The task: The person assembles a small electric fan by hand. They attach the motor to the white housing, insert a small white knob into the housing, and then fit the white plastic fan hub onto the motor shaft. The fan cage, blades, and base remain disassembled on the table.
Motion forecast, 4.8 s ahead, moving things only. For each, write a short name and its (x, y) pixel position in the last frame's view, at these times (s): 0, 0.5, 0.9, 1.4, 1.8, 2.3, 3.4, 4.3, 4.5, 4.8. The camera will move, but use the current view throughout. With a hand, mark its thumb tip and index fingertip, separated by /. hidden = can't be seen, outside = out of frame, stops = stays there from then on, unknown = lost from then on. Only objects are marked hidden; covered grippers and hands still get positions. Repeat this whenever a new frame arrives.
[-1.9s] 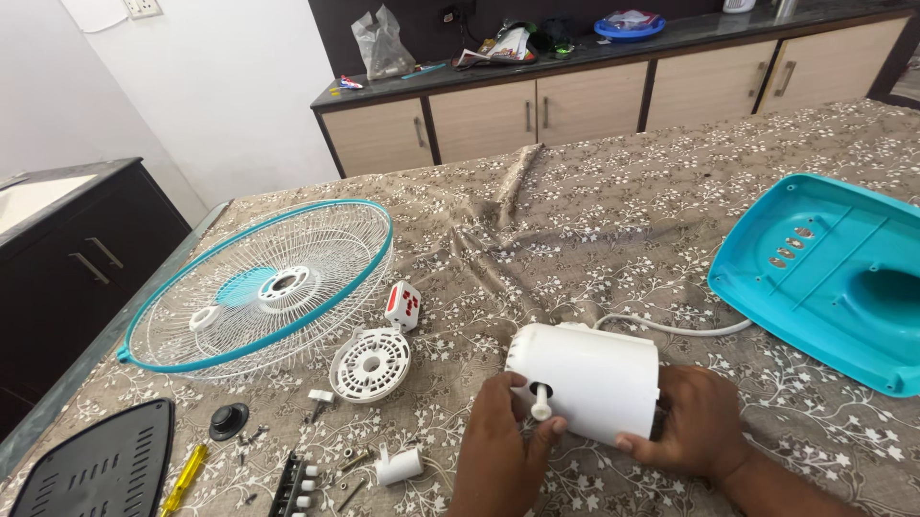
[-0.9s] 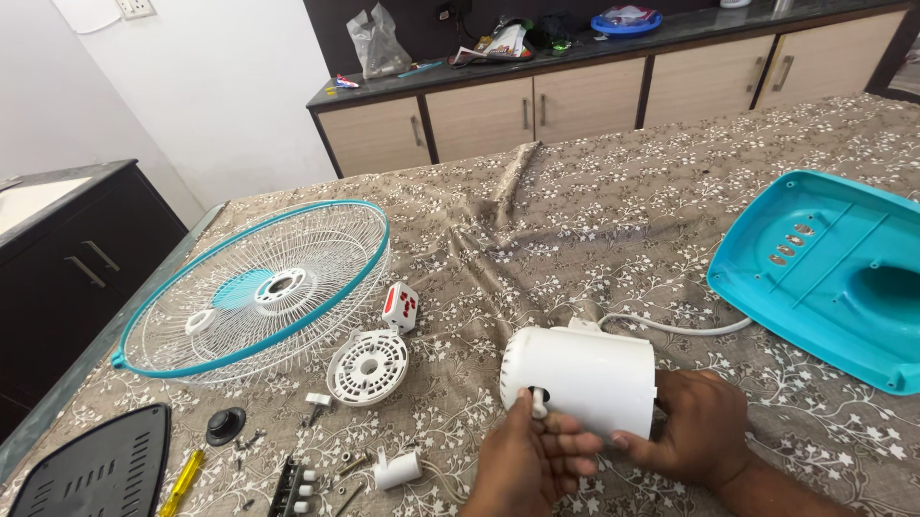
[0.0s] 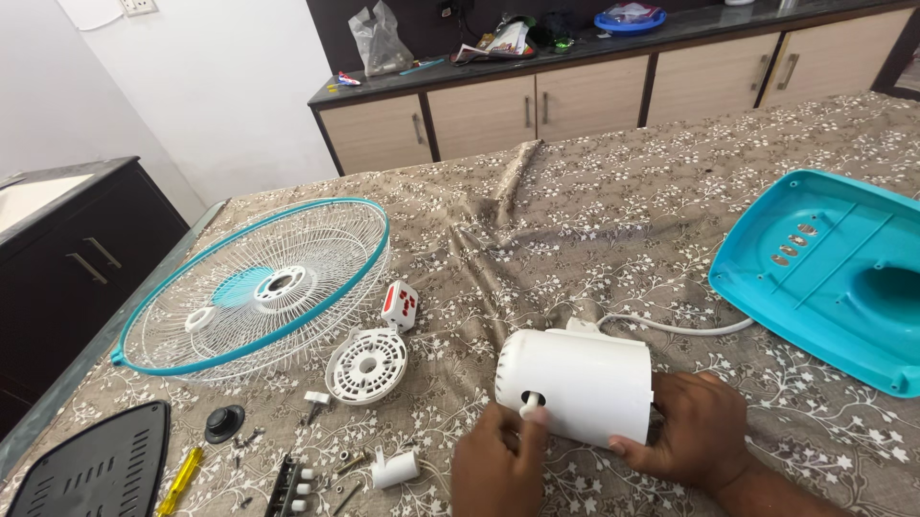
left hand: (535, 405)/(530, 436) (513, 394)/(548, 443) (551, 412)/(524, 425) (531, 402)/(544, 433) (514, 389)/(538, 435) (544, 411)/(523, 428) (549, 422)/(524, 415) (532, 401)/(517, 424) (519, 393)/(541, 429) (535, 404)/(550, 442)

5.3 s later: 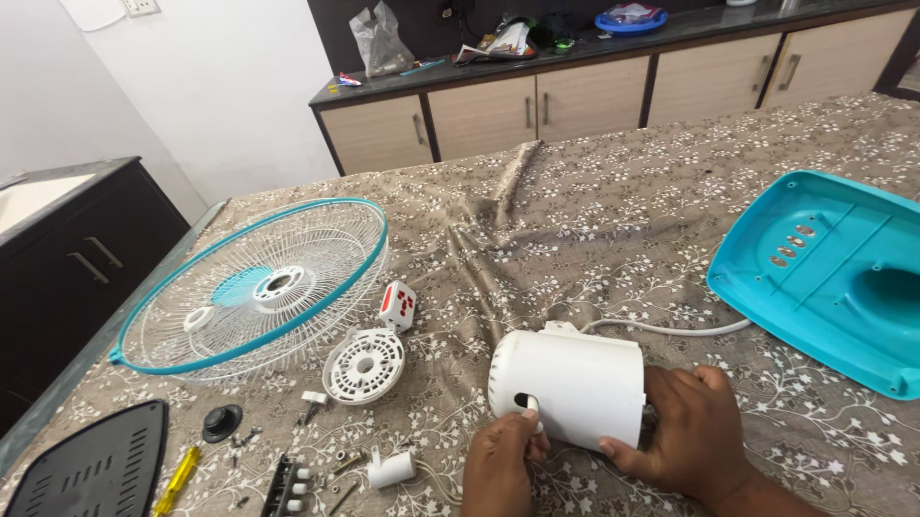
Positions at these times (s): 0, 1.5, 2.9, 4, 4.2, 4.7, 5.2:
white fan motor housing with cord: (568, 388) (568, 389) (568, 372) (559, 385) (556, 381) (579, 382) (561, 364)
small white knob: (533, 412) (531, 416) hidden hidden hidden (557, 418) (533, 383)
left hand: (525, 415)/(541, 448) (514, 407)/(545, 437) (544, 413)/(494, 337) (543, 427)/(478, 336) (540, 415)/(475, 341) (530, 425)/(475, 335) (522, 377)/(483, 333)
right hand: (600, 444)/(630, 372) (594, 442)/(624, 384) (585, 430)/(623, 380) (582, 456)/(618, 366) (579, 448)/(616, 379) (637, 382)/(643, 373) (623, 374)/(625, 369)

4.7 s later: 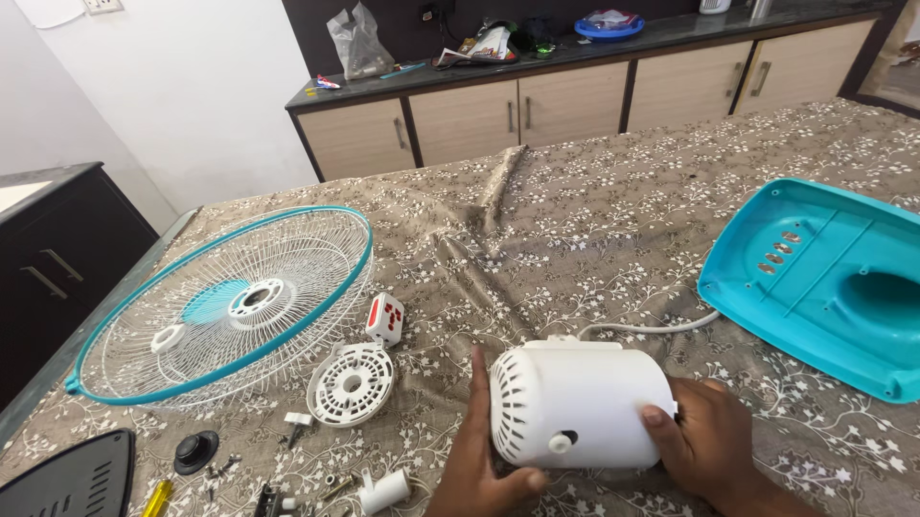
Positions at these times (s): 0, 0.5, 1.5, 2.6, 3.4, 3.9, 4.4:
white fan motor housing with cord: (581, 405) (560, 384) (545, 387) (545, 387) (545, 387) (554, 382) (554, 383)
small white knob: (559, 444) (531, 404) (493, 393) (493, 393) (493, 393) hidden hidden
round white slotted fan hub: (352, 383) (352, 383) (352, 383) (416, 436) (696, 482) (740, 444) (748, 443)
left hand: (537, 460)/(469, 357) (523, 403)/(477, 352) (449, 411)/(439, 365) (373, 492)/(374, 486) outside/(683, 510) (613, 458)/(523, 357) (617, 478)/(516, 361)
right hand: (640, 401)/(642, 389) (623, 391)/(623, 384) outside/(619, 513) outside/(612, 489) (691, 508)/(710, 411) (804, 480)/(755, 428) (803, 437)/(778, 421)

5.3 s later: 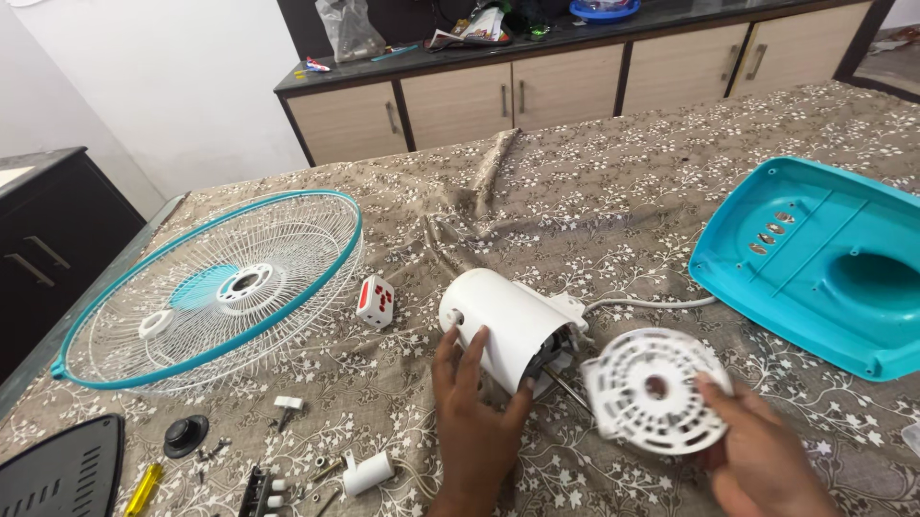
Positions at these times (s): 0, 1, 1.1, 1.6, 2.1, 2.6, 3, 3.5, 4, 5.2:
round white slotted fan hub: (657, 389) (598, 430) (599, 427) (644, 403) (613, 467) (579, 421) (563, 407) (563, 409) (582, 421) (579, 414)
left hand: (528, 385)/(482, 326) (529, 384)/(463, 312) (515, 377)/(455, 315) (515, 370)/(451, 326) (586, 465)/(558, 441) (562, 418)/(538, 399) (527, 405)/(511, 377) (502, 404)/(507, 385) (530, 421)/(543, 402) (568, 457)/(562, 427)
right hand: (707, 388)/(686, 378) (594, 449)/(629, 402) (593, 443)/(627, 399) (665, 427)/(654, 378) (649, 451)/(622, 437) (598, 422)/(598, 408) (579, 399)/(584, 380) (589, 403)/(584, 393) (612, 400)/(601, 390) (606, 398)/(600, 385)

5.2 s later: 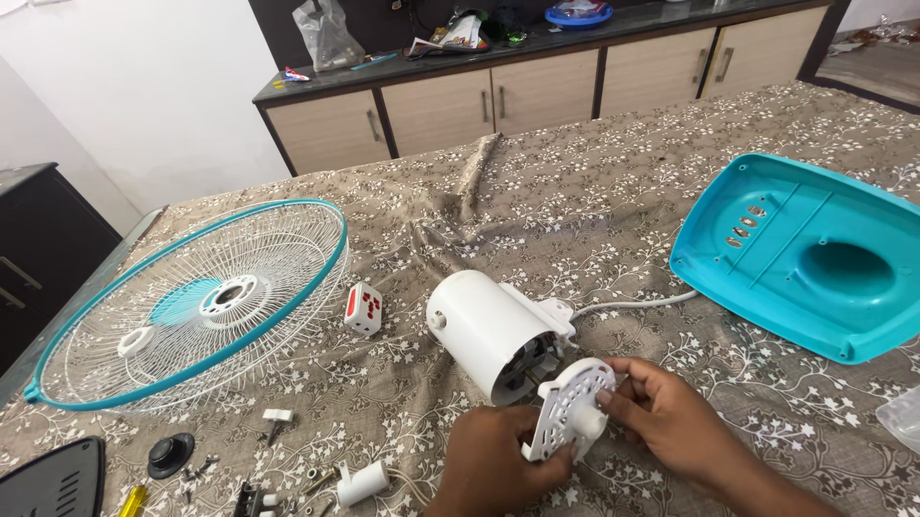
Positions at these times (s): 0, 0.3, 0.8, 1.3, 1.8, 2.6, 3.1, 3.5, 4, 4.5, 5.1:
white fan motor housing with cord: (493, 333) (493, 333) (493, 333) (493, 333) (493, 333) (491, 324) (497, 325) (493, 323) (496, 325) (502, 329) (472, 343)
round white slotted fan hub: (574, 412) (572, 413) (573, 428) (579, 419) (577, 409) (564, 400) (541, 373) (539, 366) (540, 367) (535, 367) (506, 387)
left hand: (565, 455)/(557, 427) (561, 456)/(558, 428) (559, 450)/(563, 436) (552, 439)/(560, 383) (549, 426)/(541, 369) (487, 367)/(448, 341) (484, 381)/(451, 332) (509, 371)/(461, 333) (530, 385)/(444, 318) (540, 372)/(475, 276) (491, 409)/(418, 320)
right hand: (599, 395)/(593, 383) (597, 397)/(591, 382) (611, 439)/(604, 385) (620, 426)/(640, 368) (593, 423)/(609, 362) (581, 420)/(598, 391) (565, 378)/(589, 345) (555, 377)/(582, 318) (555, 382)/(575, 337) (555, 371)/(564, 346) (528, 366)/(527, 320)

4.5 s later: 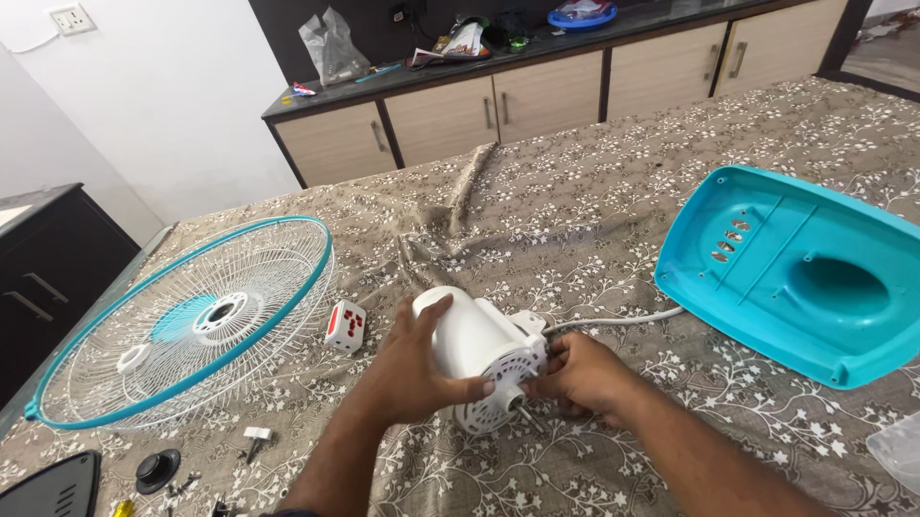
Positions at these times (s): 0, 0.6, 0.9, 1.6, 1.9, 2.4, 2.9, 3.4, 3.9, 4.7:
white fan motor housing with cord: (471, 348) (438, 363) (458, 356) (481, 333) (467, 337) stops
round white slotted fan hub: (502, 388) (470, 408) (489, 400) (514, 375) (495, 385) stops
left hand: (498, 396)/(442, 295) (444, 434)/(386, 339) (462, 431)/(410, 337) (500, 383)/(430, 332) (492, 385)/(406, 312) (492, 387)/(423, 310) (492, 383)/(429, 316) (494, 376)/(429, 319) (498, 375)/(430, 319) (479, 368)/(433, 319)
right hand: (524, 392)/(539, 364) (490, 388)/(499, 338) (503, 383)/(504, 340) (528, 363)/(523, 314) (511, 384)/(498, 331) (516, 385)/(510, 334) (516, 379)/(513, 336) (512, 377)/(510, 319) (509, 375)/(506, 322) (519, 356)/(510, 330)

